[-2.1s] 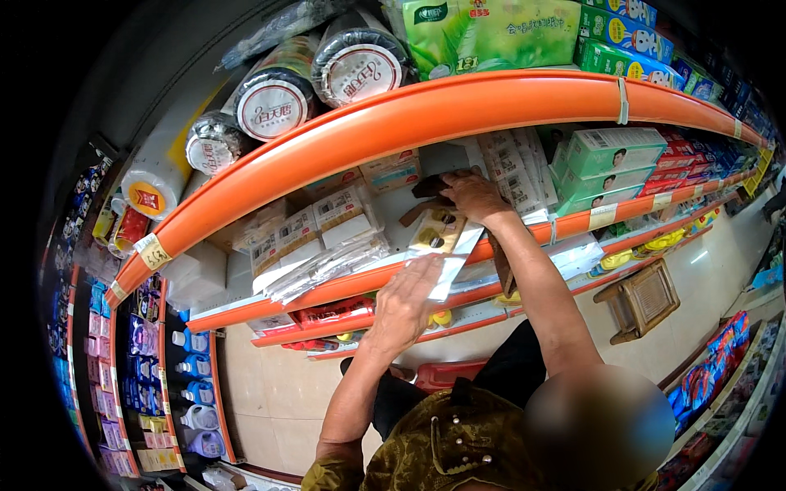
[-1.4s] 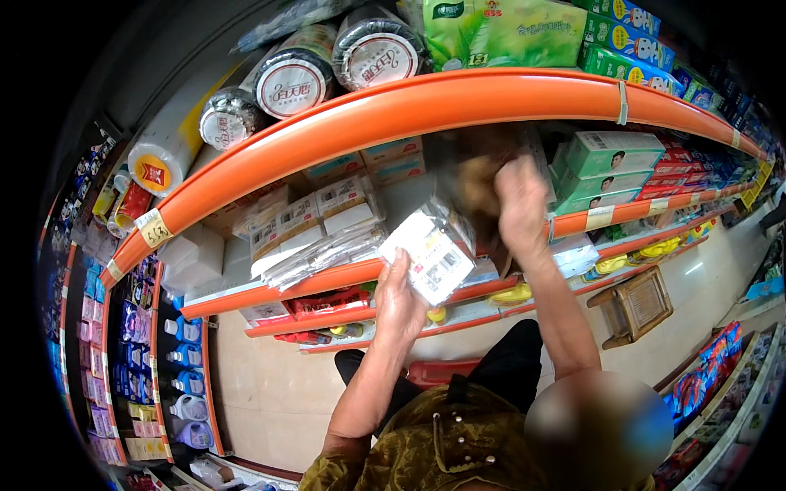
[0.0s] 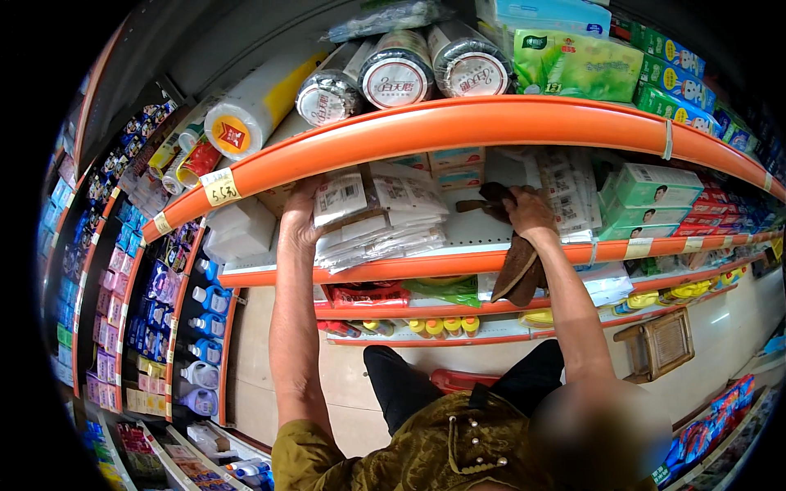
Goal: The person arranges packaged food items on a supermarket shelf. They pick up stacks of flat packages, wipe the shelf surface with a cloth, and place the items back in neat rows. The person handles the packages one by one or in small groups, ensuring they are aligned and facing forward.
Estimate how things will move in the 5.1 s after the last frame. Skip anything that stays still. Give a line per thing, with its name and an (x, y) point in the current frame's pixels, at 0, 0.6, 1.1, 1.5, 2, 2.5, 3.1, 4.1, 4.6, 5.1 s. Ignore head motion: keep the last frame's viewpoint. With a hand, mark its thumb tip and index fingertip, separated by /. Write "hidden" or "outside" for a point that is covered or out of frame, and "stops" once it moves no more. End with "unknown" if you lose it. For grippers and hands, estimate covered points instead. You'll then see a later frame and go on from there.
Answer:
brown cleaning cloth: (516, 239) (513, 241) (524, 233) (524, 233) (524, 233) (524, 233) (524, 233) (517, 237) (514, 205) (497, 219)
flat white and gold packet strip: (565, 190) (565, 190) (565, 190) (565, 190) (565, 190) (563, 192) (563, 193) (458, 328) (459, 340) (471, 339)
left hand: (322, 173)/(327, 162) (323, 197)/(321, 181) (326, 196)/(321, 183) (315, 194)/(311, 177) (309, 211)/(304, 198) (356, 215)/(358, 194) (499, 279)/(502, 269) (448, 345)/(463, 329) (447, 351)/(463, 338) (460, 342)/(475, 334)
right hand: (508, 200)/(514, 190) (511, 191)/(519, 179) (443, 187)/(449, 197) (432, 184)/(437, 195) (460, 199)/(467, 202) (564, 203)/(579, 193) (566, 180)/(570, 177) (525, 233)/(532, 236) (498, 181)/(507, 161) (512, 232)/(499, 219)

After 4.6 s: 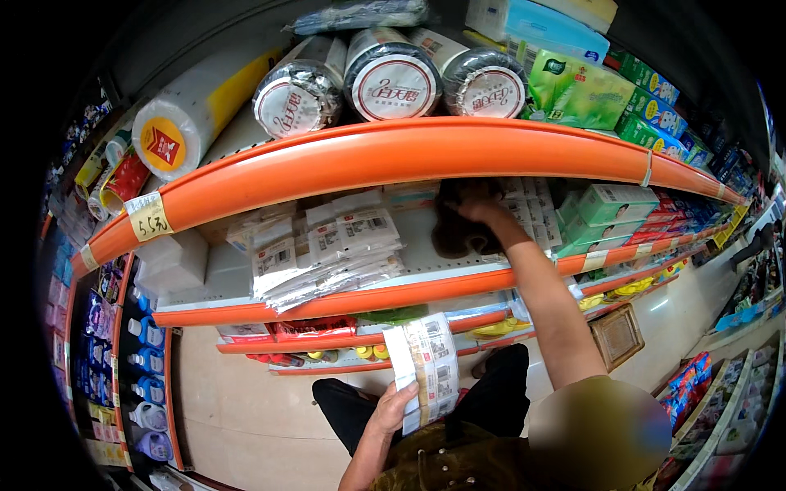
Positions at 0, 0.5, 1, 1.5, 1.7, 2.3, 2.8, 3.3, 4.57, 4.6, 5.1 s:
brown cleaning cloth: (462, 223) (451, 242) (448, 361) (425, 352) (423, 356) (498, 363) (470, 400) (466, 387) (448, 263) (450, 262) (460, 279)
flat white and gold packet strip: (424, 371) (432, 366) (411, 359) (417, 377) (407, 353) (438, 344) (404, 314) (385, 290) (308, 243) (310, 243) (318, 242)
left hand: (414, 385)/(425, 367) (423, 371)/(435, 360) (409, 371)/(419, 357) (422, 375)/(426, 355) (408, 370)/(419, 352) (404, 350)/(433, 333) (386, 307)/(414, 319) (348, 302)/(383, 286) (319, 254)/(344, 261) (318, 255)/(343, 264) (419, 256)/(432, 269)
right hand: (445, 200)/(454, 178) (467, 254)/(451, 241) (465, 350)/(453, 328) (415, 322)/(413, 299) (420, 368)/(421, 332) (499, 329)/(484, 316) (478, 388)/(445, 349) (477, 369)/(459, 341) (416, 236)/(420, 228) (417, 240)/(421, 232) (429, 264)/(443, 250)

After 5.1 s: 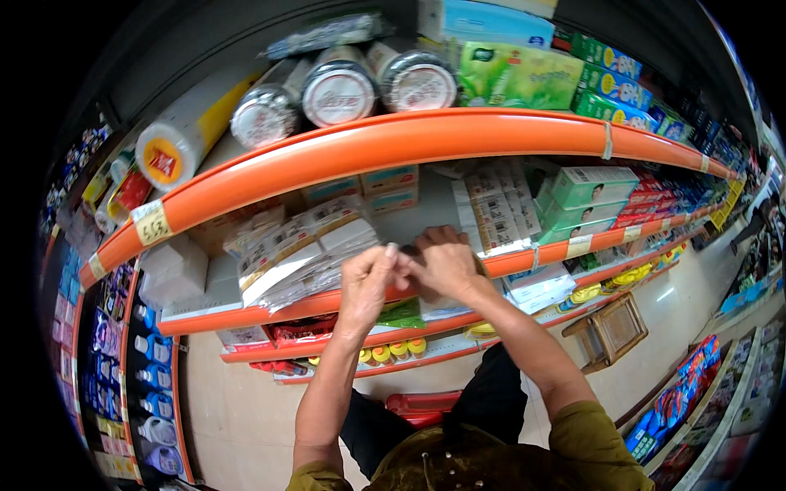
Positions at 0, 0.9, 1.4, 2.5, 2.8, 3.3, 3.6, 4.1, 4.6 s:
brown cleaning cloth: (442, 273) (437, 256) (439, 256) (460, 245) (489, 227) (488, 227) (503, 206) (475, 210) (478, 227)
flat white and gold packet strip: (491, 211) (491, 211) (480, 204) (442, 288) (448, 276) (456, 271) (460, 254) (446, 273) (449, 276)
left hand: (393, 249)/(408, 261) (489, 245)/(501, 221) (481, 236)/(479, 220) (423, 298)/(420, 281) (423, 300)/(416, 283) (427, 296)/(444, 273) (422, 285)/(424, 273) (407, 275)/(421, 273) (409, 278)/(426, 278)
right hand: (412, 260)/(425, 247) (397, 269)/(409, 251) (400, 268)/(411, 249) (413, 271)/(423, 250) (455, 220)/(464, 209) (453, 222)/(463, 207) (484, 190)/(492, 185) (445, 233)/(455, 206) (453, 228)/(464, 212)

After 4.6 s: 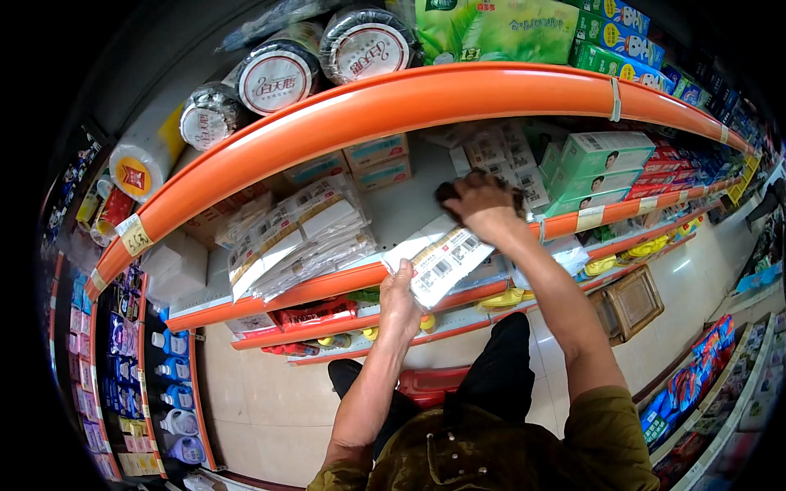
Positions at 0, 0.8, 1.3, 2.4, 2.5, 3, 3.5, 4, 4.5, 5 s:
brown cleaning cloth: (476, 200) (504, 184) (503, 191) stops
flat white and gold packet strip: (445, 255) (285, 208) (288, 229) (284, 234) (282, 234) (270, 221) (277, 226) stops
left hand: (403, 259)/(423, 257) (214, 214)/(226, 203) (229, 254)/(226, 240) (230, 270)/(224, 260) (230, 268)/(226, 259) (213, 242)/(203, 220) (215, 256)/(209, 243) (432, 235)/(427, 223) (433, 234)/(420, 225) (428, 232)/(419, 216)
right hand: (452, 202)/(463, 184) (488, 179)/(496, 161) (409, 184)/(412, 172) (351, 197)/(360, 196) (350, 198)/(359, 197) (346, 183)/(348, 175) (355, 188)/(357, 191) (410, 184)/(409, 181) (442, 155)/(441, 136) (469, 153)/(459, 132)

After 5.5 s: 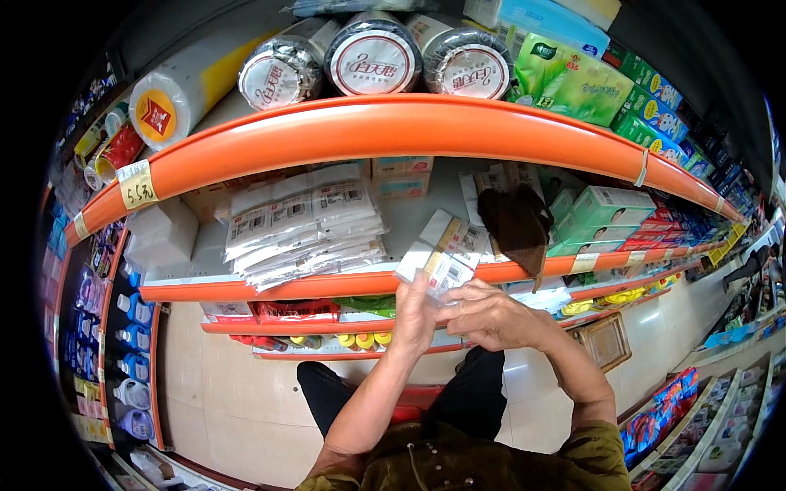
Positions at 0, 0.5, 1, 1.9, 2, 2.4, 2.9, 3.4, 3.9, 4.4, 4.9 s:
brown cleaning cloth: (516, 227) (507, 221) (442, 241) (467, 199) (468, 197) (465, 196) (474, 189) (495, 195) (443, 235) (479, 198) (483, 208)
short white and gold packet strip: (442, 255) (442, 269) (421, 287) (427, 273) (431, 273) (435, 273) (452, 260) (435, 279) (431, 279) (428, 272) (420, 277)
left hand: (420, 270)/(436, 260) (439, 303)/(434, 282) (438, 313)/(432, 282) (400, 333)/(366, 290) (400, 341)/(389, 295) (415, 306)/(425, 277) (432, 280)/(432, 263) (386, 290)/(400, 282) (401, 287)/(409, 280) (393, 297)/(402, 288) (375, 313)/(344, 288)
right hand: (470, 330)/(456, 330) (502, 232)/(506, 214) (436, 297)/(429, 282) (466, 221)/(458, 209) (466, 221)/(458, 209) (465, 220)/(460, 209) (491, 201)/(483, 190) (516, 197)/(512, 182) (422, 277)/(412, 254) (479, 215)/(477, 199) (463, 284)/(462, 248)

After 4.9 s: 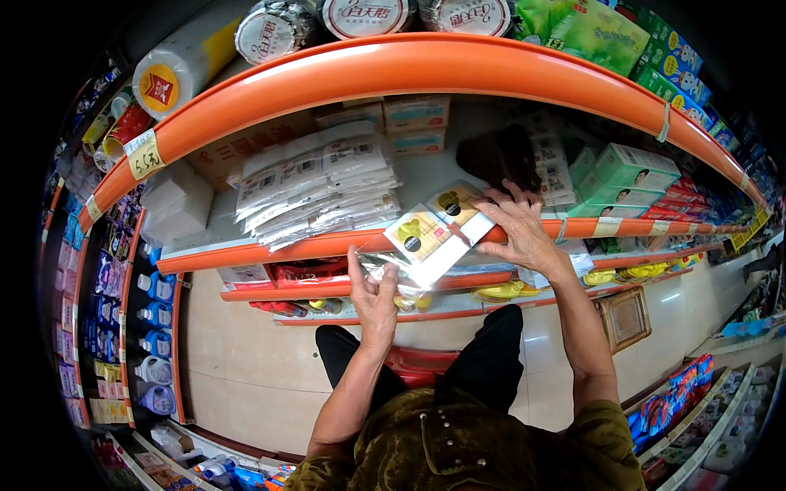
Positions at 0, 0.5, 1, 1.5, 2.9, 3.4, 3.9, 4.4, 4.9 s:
brown cleaning cloth: (500, 160) (500, 160) (500, 160) (500, 160) (500, 160) (499, 157) (510, 157) (476, 136) (517, 148)
short white and gold packet strip: (437, 233) (451, 238) (435, 214) (325, 146) (317, 161) stops
flat white and gold packet strip: (549, 166) (549, 166) (549, 166) (549, 166) (550, 150) (539, 162) (534, 172) (515, 176) (514, 195)
left hand: (391, 269)/(360, 245) (416, 299)/(395, 247) (337, 236)/(336, 232) (245, 154)/(248, 154) (466, 214)/(463, 182) (512, 202)/(506, 174) (521, 185)/(522, 162) (491, 144)/(491, 129) (511, 150)/(519, 140)
right hand: (482, 242)/(481, 205) (513, 219)/(512, 205) (489, 176)/(480, 169) (368, 95)/(376, 90) (533, 158)/(544, 143) (527, 160)/(540, 143) (510, 172)/(508, 156) (501, 179)/(515, 160) (501, 175)/(507, 174)

